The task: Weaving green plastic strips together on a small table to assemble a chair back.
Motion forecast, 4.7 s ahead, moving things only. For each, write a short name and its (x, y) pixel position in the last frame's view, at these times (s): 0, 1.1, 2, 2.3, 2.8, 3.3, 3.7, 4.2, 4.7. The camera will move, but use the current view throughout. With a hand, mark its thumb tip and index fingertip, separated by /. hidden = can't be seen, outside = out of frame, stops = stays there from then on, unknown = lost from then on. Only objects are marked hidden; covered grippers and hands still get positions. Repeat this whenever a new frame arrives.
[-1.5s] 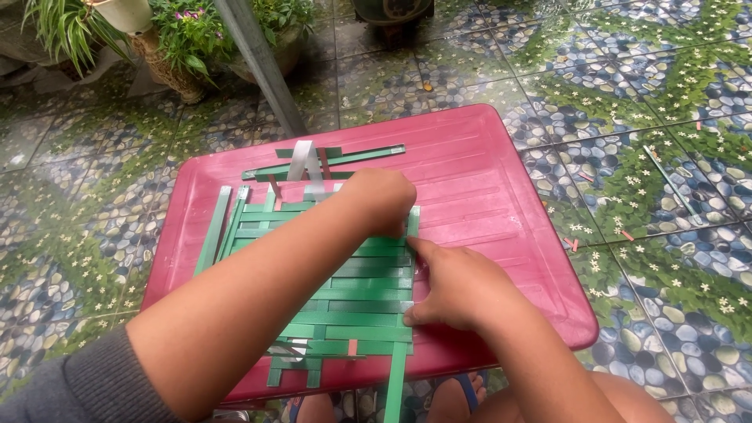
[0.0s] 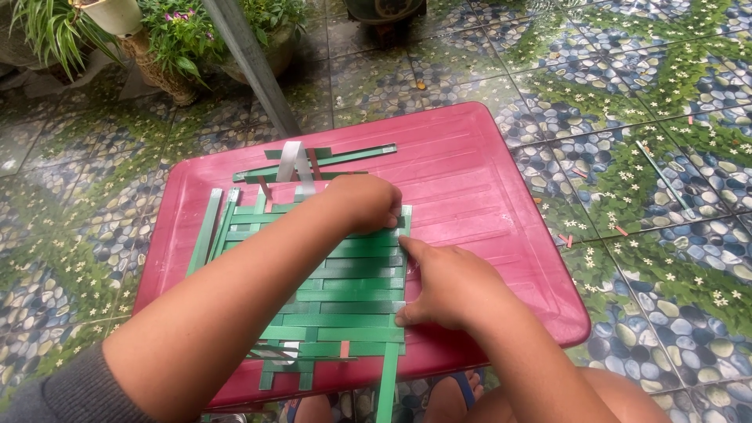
left hand: (392, 222)/(394, 217) (378, 217)/(391, 219) (370, 212)/(382, 200) (379, 213)/(382, 197) (376, 211)/(384, 192) (379, 205)/(385, 196) (380, 205)/(385, 195) (378, 200)/(388, 196) (383, 201)/(393, 198)

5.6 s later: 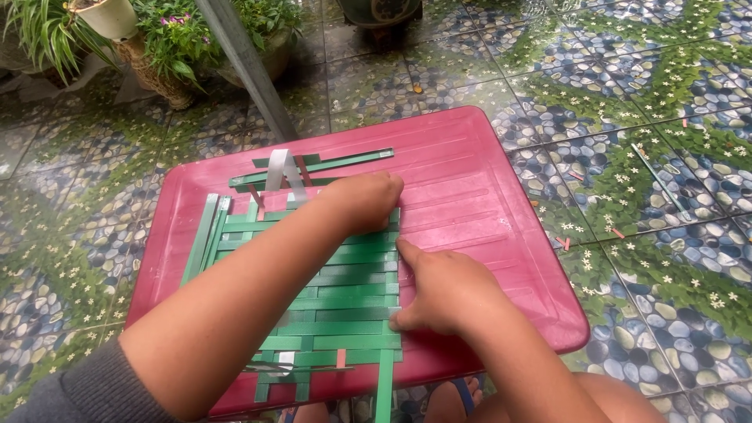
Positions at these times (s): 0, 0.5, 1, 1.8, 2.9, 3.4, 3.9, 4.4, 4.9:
woven green strip panel: (315, 294) (314, 295) (313, 292) (314, 291) (257, 293) (275, 290) (297, 289) (293, 278) (297, 275)
left hand: (387, 202)/(390, 201) (383, 205)/(389, 199) (389, 211)/(390, 209) (399, 204)/(388, 205) (141, 244)/(150, 235) (193, 290)/(162, 252) (207, 313)/(191, 261) (203, 310)/(186, 259) (198, 303)/(184, 258)
right hand: (399, 323)/(402, 246) (397, 323)/(401, 246) (401, 320)/(401, 243) (401, 319)/(402, 243) (384, 302)/(393, 269) unknown

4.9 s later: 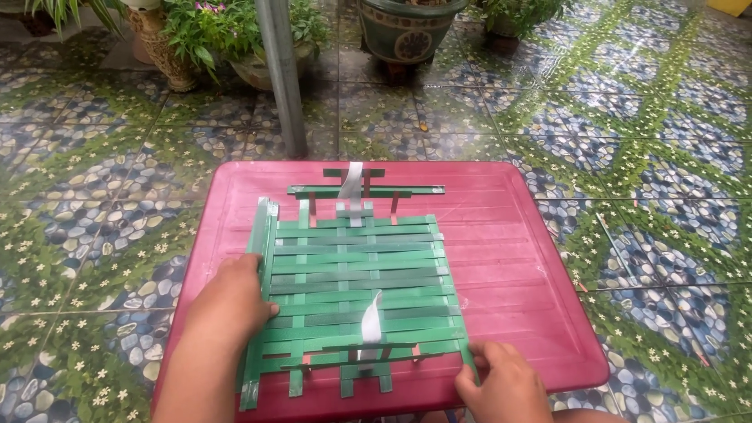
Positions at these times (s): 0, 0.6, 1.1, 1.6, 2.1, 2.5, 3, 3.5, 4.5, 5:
woven green strip panel: (356, 290) (359, 288) (359, 288) (360, 287) (366, 293) (370, 292) (372, 292) (378, 292) (400, 284) (411, 291)
left hand: (273, 307)/(256, 259) (273, 308)/(257, 257) (276, 306)/(257, 259) (276, 306)/(258, 259) (282, 310)/(265, 259) (287, 311)/(270, 263) (289, 311)/(271, 262) (294, 312)/(276, 266) (314, 277)/(308, 292) (328, 306)/(344, 298)
right hand: (470, 374)/(471, 349) (476, 393)/(469, 354) (471, 382)/(466, 347) (470, 382)/(466, 341) (470, 381)/(474, 342) (465, 384)/(471, 356) (462, 386)/(463, 354) (444, 382)/(446, 353) (476, 378)/(471, 357) (534, 377)/(524, 358)

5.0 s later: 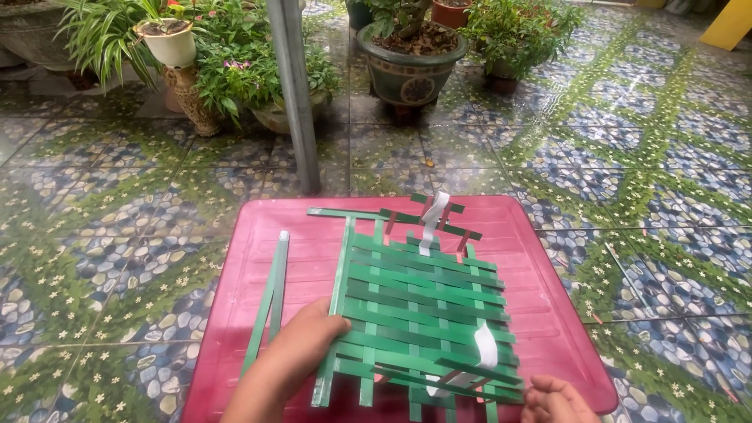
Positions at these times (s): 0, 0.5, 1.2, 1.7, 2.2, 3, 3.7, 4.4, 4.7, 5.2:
woven green strip panel: (417, 315) (428, 260) (468, 224) (438, 247) (437, 278) (433, 281) (436, 282) stops
left hand: (343, 327)/(356, 321) (350, 294)/(358, 265) (410, 331)/(409, 314) (430, 345)/(433, 368) outside (293, 251)/(301, 247) (293, 254)/(306, 257) (295, 258)/(306, 263) (294, 261)/(307, 262) (304, 263)/(318, 257)

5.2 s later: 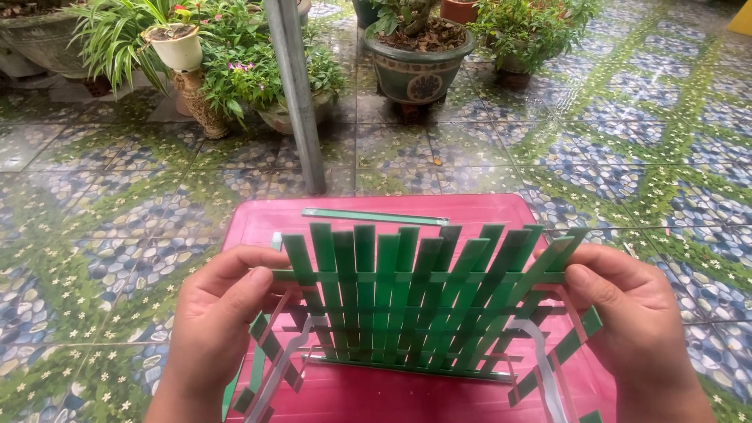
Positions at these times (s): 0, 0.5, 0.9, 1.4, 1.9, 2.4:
woven green strip panel: (417, 300) (416, 314) (418, 313) (420, 315) (418, 313) (411, 317)
green plastic strip with pale tips: (376, 216) (376, 216) (376, 216) (376, 216) (380, 216) (339, 143)
left hand: (269, 273)/(287, 266) (282, 292)/(297, 306) (211, 240)/(258, 252) (258, 302)/(268, 262) (306, 220)/(319, 217) (267, 210)/(280, 212)
right hand: (574, 272)/(552, 263) (570, 274)/(552, 264) (575, 275)/(557, 260) (570, 277)/(555, 261) (567, 279)/(553, 266) (554, 279)/(536, 278)

